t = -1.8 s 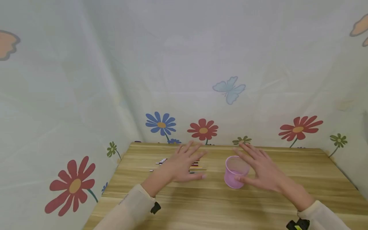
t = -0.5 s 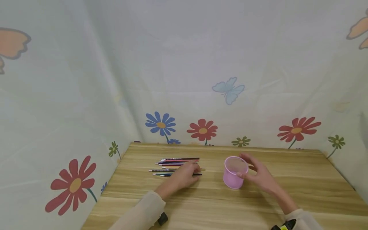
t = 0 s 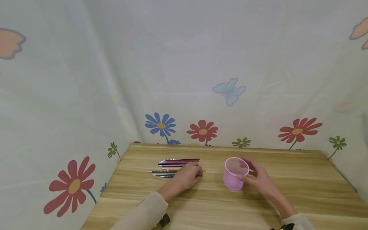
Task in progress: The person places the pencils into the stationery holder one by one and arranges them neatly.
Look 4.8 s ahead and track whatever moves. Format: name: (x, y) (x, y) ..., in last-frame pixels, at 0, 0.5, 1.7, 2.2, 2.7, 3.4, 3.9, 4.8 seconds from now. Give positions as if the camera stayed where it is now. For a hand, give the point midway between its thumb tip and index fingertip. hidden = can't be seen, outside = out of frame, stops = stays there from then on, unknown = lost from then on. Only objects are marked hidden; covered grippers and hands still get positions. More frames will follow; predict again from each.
dark blue striped pencil: (181, 176) (182, 178) (181, 180) (181, 181) (191, 177) (209, 170) (224, 157) (230, 164)
left hand: (197, 175) (198, 176) (198, 176) (197, 178) (200, 176) (206, 155) (213, 140) (223, 144)

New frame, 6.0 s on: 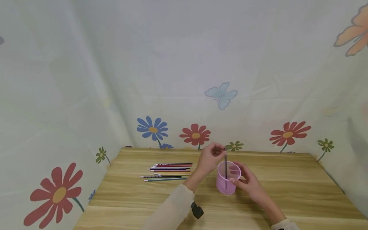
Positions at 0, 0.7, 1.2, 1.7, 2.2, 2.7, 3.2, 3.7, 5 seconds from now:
left hand: (221, 150) (218, 154) (206, 159) (189, 166) (179, 174) (180, 175) (178, 177) stops

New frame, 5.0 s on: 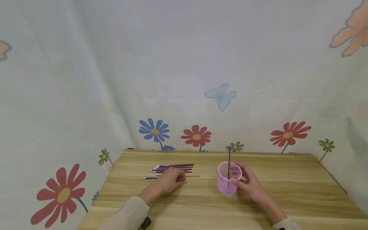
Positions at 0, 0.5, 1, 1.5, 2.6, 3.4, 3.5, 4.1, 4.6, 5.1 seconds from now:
teal striped pencil: (166, 185) (166, 185) (166, 186) (167, 187) (195, 188) (215, 167) (217, 167) (221, 159) (224, 161) (225, 168)
left hand: (180, 180) (180, 180) (181, 180) (181, 182) (202, 173) (213, 154) (214, 152) (215, 140) (217, 143) (222, 151)

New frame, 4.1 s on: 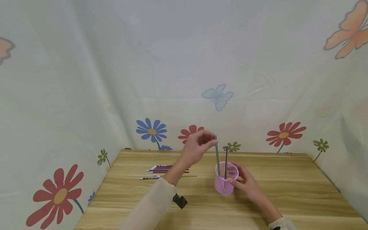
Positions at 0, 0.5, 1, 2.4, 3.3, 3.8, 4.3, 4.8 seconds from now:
teal striped pencil: (218, 158) (220, 160) (222, 168) stops
left hand: (212, 140) (214, 143) (219, 151) (217, 155) (182, 169) (173, 174) (174, 177) (173, 178)

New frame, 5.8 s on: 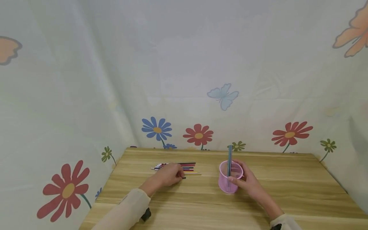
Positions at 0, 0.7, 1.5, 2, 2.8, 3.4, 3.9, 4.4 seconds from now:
black pencil: (166, 180) (168, 180) (191, 172) (204, 169) (223, 148) (222, 151) (225, 164) (228, 167)
left hand: (179, 176) (182, 176) (194, 160) (204, 154) (217, 133) (216, 135) (221, 146) (225, 149)

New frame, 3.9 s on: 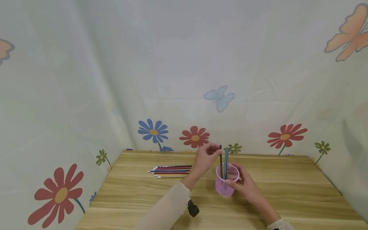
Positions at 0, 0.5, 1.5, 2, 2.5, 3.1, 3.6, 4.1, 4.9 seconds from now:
left hand: (217, 148) (221, 150) (220, 156) (206, 160) (189, 171) (190, 174) (191, 178) stops

